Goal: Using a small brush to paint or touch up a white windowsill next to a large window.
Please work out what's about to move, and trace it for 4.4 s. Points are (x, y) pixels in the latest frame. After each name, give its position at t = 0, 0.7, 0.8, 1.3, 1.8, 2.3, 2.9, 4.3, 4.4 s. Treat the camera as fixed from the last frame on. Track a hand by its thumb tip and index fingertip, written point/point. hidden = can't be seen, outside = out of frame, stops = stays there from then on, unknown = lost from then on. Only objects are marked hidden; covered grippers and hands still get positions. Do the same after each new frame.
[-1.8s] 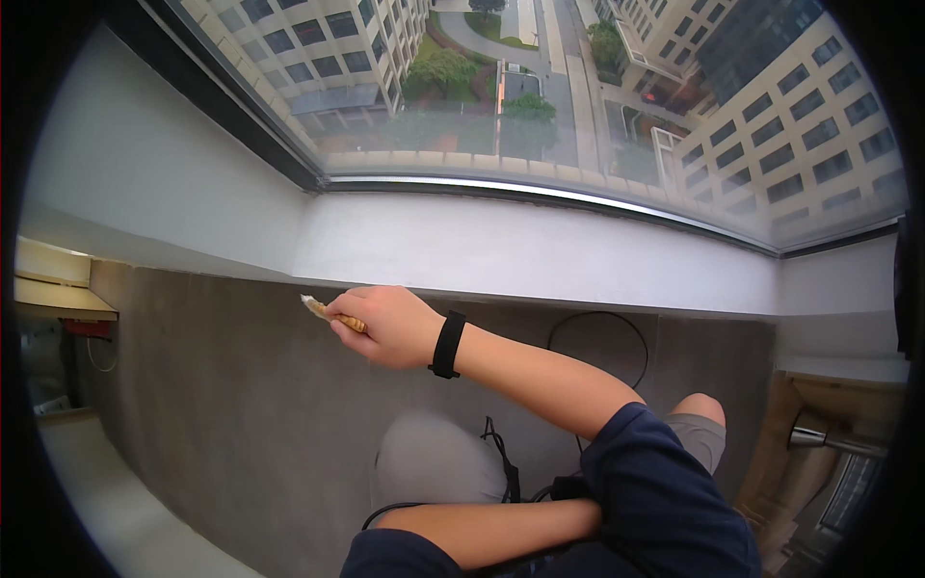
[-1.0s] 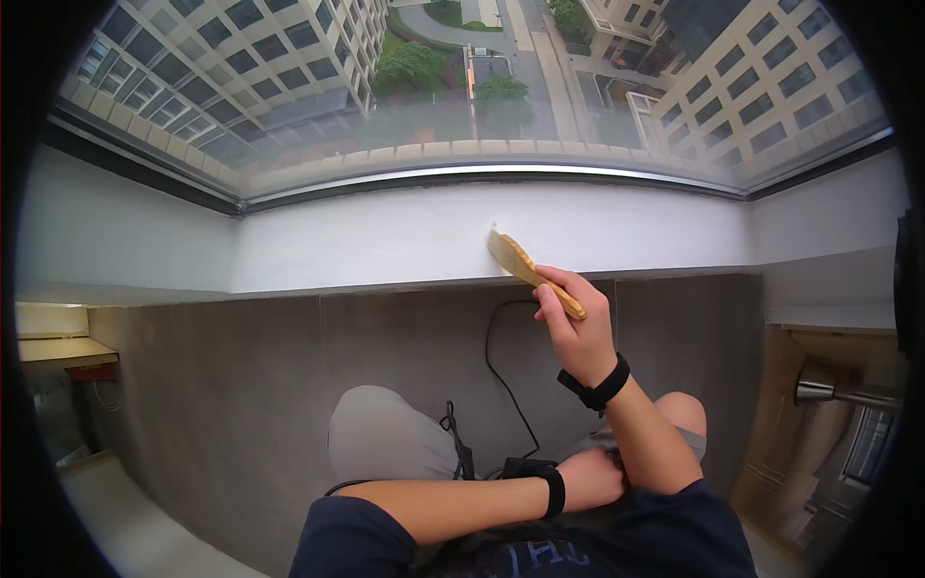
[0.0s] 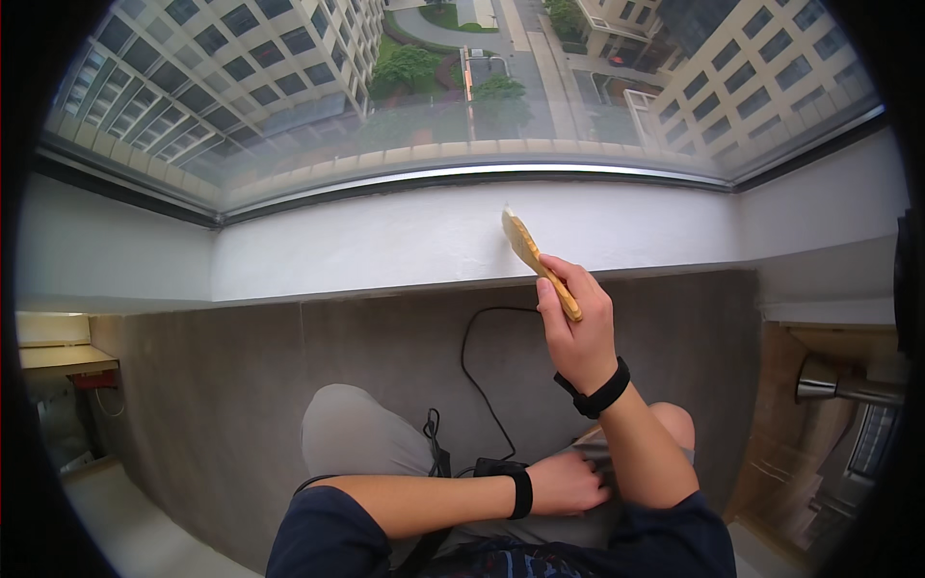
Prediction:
small wooden paintbrush: (539, 264) (491, 298) (479, 310) (472, 311) (525, 260) (491, 286) (510, 273) (483, 301) (487, 290)
left hand: (574, 513)/(596, 488) (579, 502)/(593, 486) (581, 502)/(596, 485) (584, 500)/(596, 483) (580, 502)/(587, 485) (579, 500)/(594, 482) (581, 500)/(591, 485) (584, 493)/(580, 489) (584, 492)/(579, 488)
right hand: (541, 286)/(542, 264) (500, 319)/(497, 297) (492, 327)/(488, 303) (485, 328)/(480, 303) (527, 284)/(528, 262) (496, 309)/(495, 286) (516, 298)/(515, 276) (503, 303)/(494, 287) (503, 301)/(492, 285)

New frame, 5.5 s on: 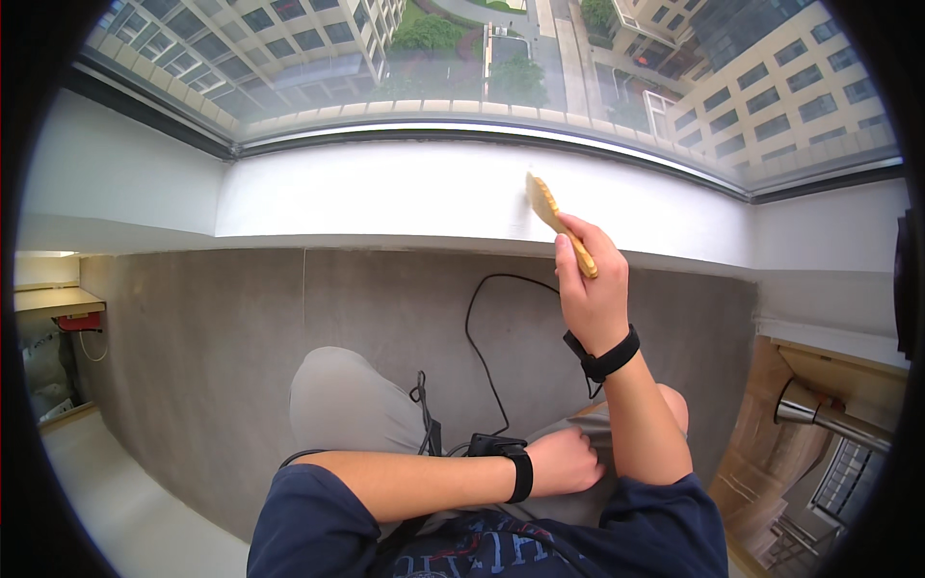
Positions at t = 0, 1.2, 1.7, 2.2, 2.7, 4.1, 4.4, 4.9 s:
small wooden paintbrush: (559, 224) (562, 222) (556, 224) (303, 199) (216, 226) (241, 244) (241, 196) (242, 284)
left hand: (577, 471)/(574, 466) (579, 469)/(576, 465) (580, 466)/(576, 462) (599, 441)/(590, 431) (623, 437)/(620, 423) (616, 458)/(613, 445) (623, 456)/(620, 444) (631, 462)/(627, 450)
right hand: (557, 243)/(558, 223) (558, 240)/(556, 220) (550, 245)/(547, 223) (310, 201)/(304, 192) (216, 225)/(218, 223) (243, 218)/(243, 224) (242, 195)/(243, 194) (250, 289)/(245, 279)

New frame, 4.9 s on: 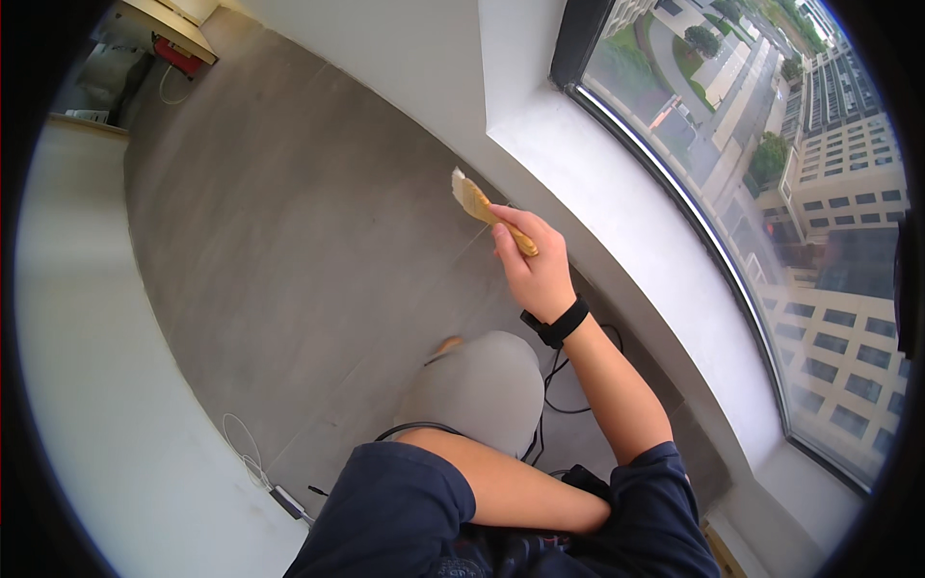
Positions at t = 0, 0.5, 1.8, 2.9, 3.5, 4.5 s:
small wooden paintbrush: (493, 214) (600, 207) (696, 291) (766, 430) (729, 392) (765, 460)
left hand: (622, 549)/(620, 539) (617, 552)/(616, 542) (583, 568)/(583, 559) (555, 556)/(560, 554) (553, 557)/(557, 556) (565, 556)/(567, 550)
right hand: (500, 228)/(498, 211) (611, 225)/(599, 208) (715, 310)/(701, 295) (773, 441)/(771, 433) (744, 403)/(737, 391) (768, 460)/(764, 455)

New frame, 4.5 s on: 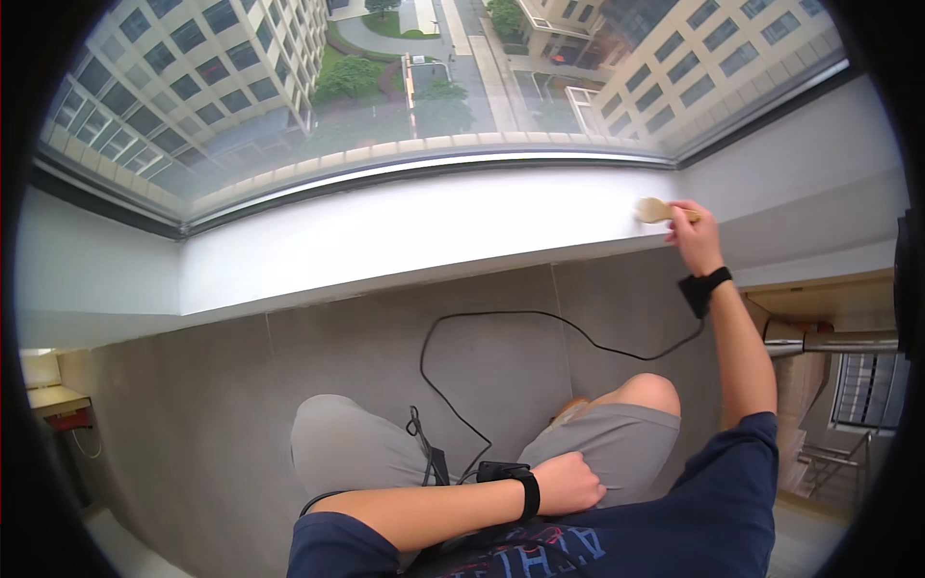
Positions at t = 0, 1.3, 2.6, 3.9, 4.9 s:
small wooden paintbrush: (668, 212) (222, 260) (679, 249) (458, 277) (456, 285)
left hand: (580, 494)/(575, 488) (593, 470)/(606, 462) (586, 483)/(587, 468) (565, 441)/(574, 428) (566, 442)/(575, 427)
right hand: (669, 209)/(661, 211) (217, 278)/(223, 271) (691, 250)/(681, 244) (462, 297)/(456, 279) (458, 308)/(455, 288)

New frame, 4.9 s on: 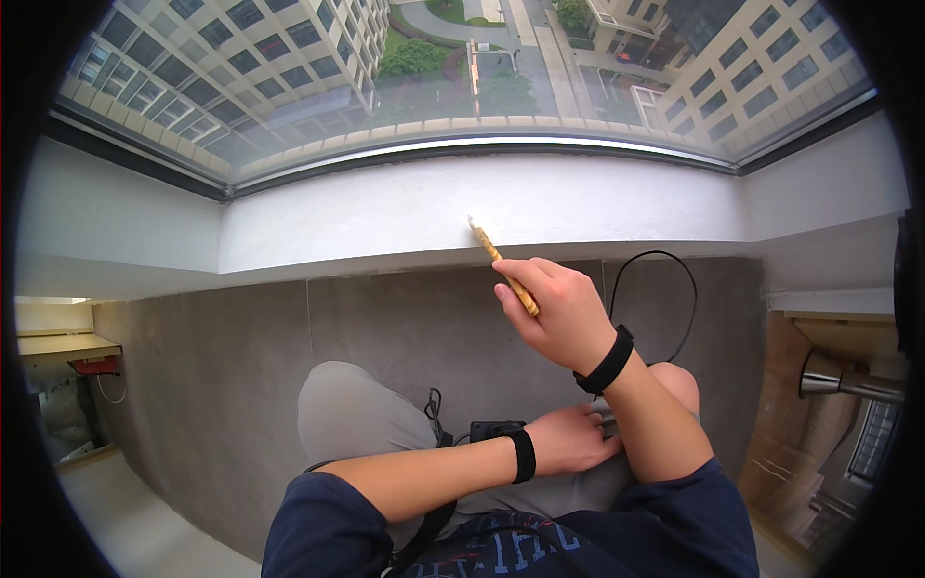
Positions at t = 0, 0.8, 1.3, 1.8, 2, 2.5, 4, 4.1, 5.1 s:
small wooden paintbrush: (502, 266) (502, 267) (512, 265) (663, 245) (582, 243) (633, 245) (715, 229) (722, 235) (655, 232)
right hand: (501, 291)/(500, 269) (503, 292)/(502, 272) (512, 286)/(511, 270) (656, 241)/(659, 243) (576, 251)/(579, 245) (636, 257)/(635, 245) (718, 226)/(714, 221) (721, 232)/(716, 226) (656, 239)/(642, 233)

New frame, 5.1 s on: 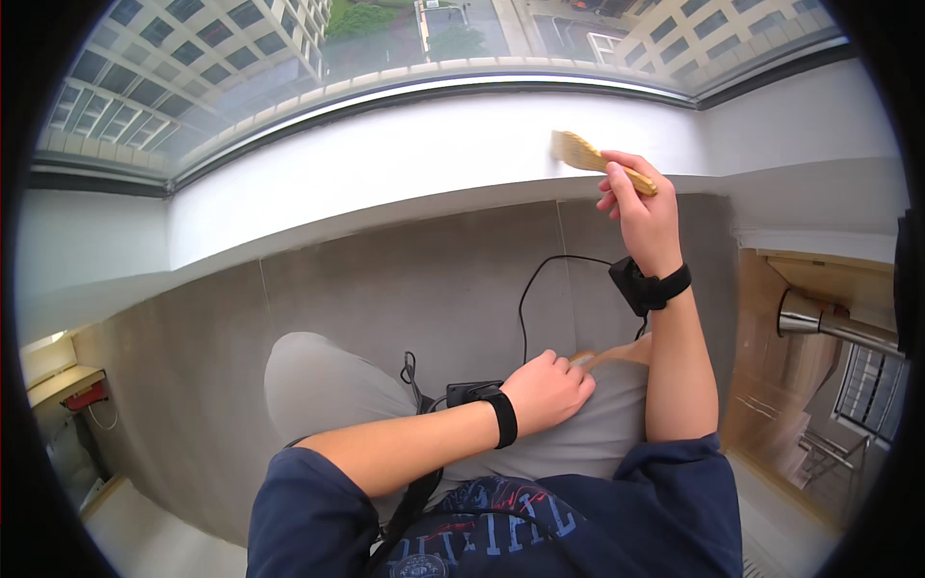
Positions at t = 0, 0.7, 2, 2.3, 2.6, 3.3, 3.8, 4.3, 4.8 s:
small wooden paintbrush: (603, 163) (540, 139) (461, 187) (465, 169) (456, 177) (433, 205) (453, 170) (489, 150) (474, 155)
left hand: (563, 394)/(573, 377) (552, 404)/(562, 380) (551, 408)/(559, 385) (548, 403)/(558, 380) (549, 401)/(560, 379) (561, 389)/(559, 381) (562, 383)/(563, 375) stops
right hand: (605, 171)/(589, 166) (563, 140)/(542, 138) (501, 159)/(481, 161) (485, 167)/(467, 169) (472, 182)/(454, 177) (460, 200)/(437, 198) (472, 189)/(452, 176) (496, 167)/(482, 148) (481, 179)/(470, 154)

